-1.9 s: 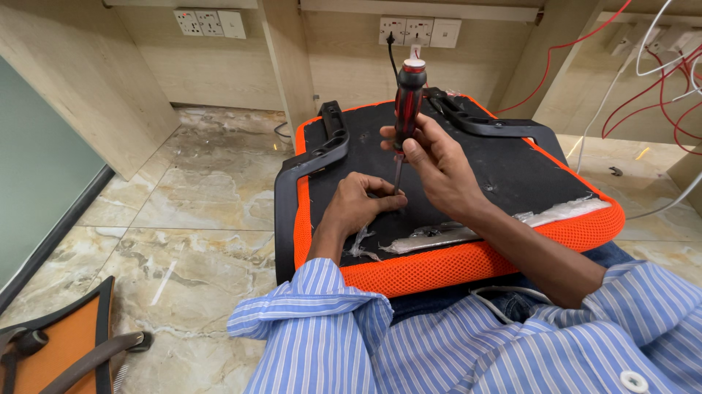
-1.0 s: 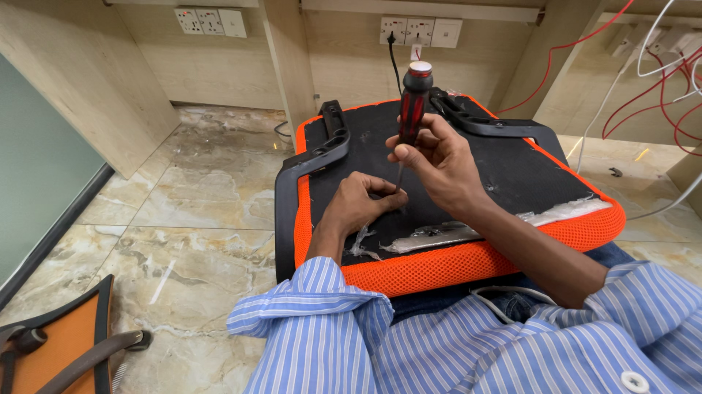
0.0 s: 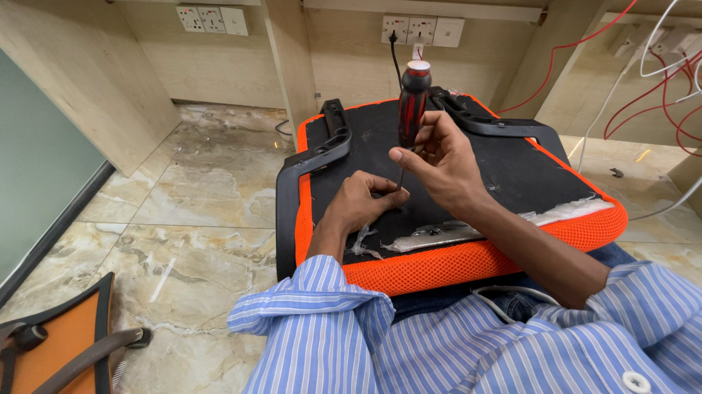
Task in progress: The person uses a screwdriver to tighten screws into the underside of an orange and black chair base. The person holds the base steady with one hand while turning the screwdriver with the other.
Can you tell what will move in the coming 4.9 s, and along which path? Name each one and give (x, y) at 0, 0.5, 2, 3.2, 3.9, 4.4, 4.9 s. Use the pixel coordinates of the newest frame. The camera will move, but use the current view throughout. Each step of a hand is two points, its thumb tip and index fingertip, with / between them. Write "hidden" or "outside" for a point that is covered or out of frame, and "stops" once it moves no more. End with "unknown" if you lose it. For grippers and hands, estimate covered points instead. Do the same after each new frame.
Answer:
right hand: (394, 154)/(408, 127) (409, 140)/(397, 116) (405, 145)/(391, 120) (391, 151)/(399, 125) (413, 138)/(393, 113) (392, 150)/(408, 123) (399, 148)/(403, 116)

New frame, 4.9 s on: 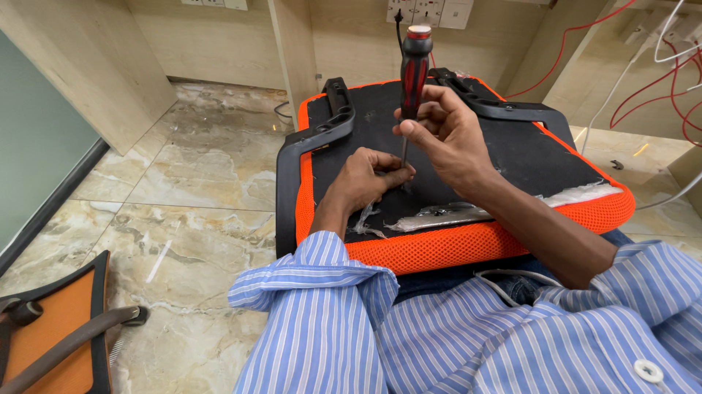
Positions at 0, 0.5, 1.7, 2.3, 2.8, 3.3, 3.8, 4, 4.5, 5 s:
red and black screwdriver: (410, 97) (408, 98) (423, 101) (412, 103) (427, 104) (414, 104) (421, 103) (423, 106) (414, 102) (438, 96)
right hand: (404, 126)/(409, 94) (411, 120)/(400, 94) (400, 130)/(426, 113) (399, 131)/(404, 112) (434, 112)/(407, 91) (405, 132)/(408, 120) (409, 132)/(419, 121) (410, 133)/(419, 122) (412, 136)/(414, 117) (436, 117)/(424, 93)

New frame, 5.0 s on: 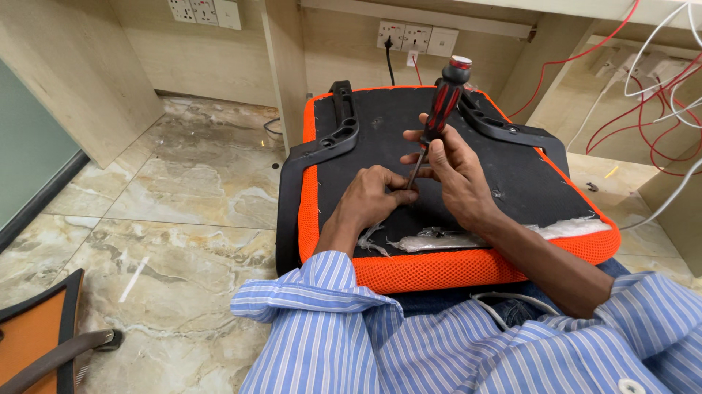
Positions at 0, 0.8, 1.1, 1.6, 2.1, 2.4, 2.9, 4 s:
red and black screwdriver: (435, 120) (433, 123) (440, 122) (429, 120) (441, 129) (424, 118) (421, 122) (430, 121)
right hand: (434, 141)/(421, 117) (415, 147)/(428, 131) (431, 129)/(421, 107) (427, 136)/(418, 122) (406, 148)/(415, 117) (425, 136)/(419, 117) (421, 143)/(413, 117) (404, 145)/(427, 129)

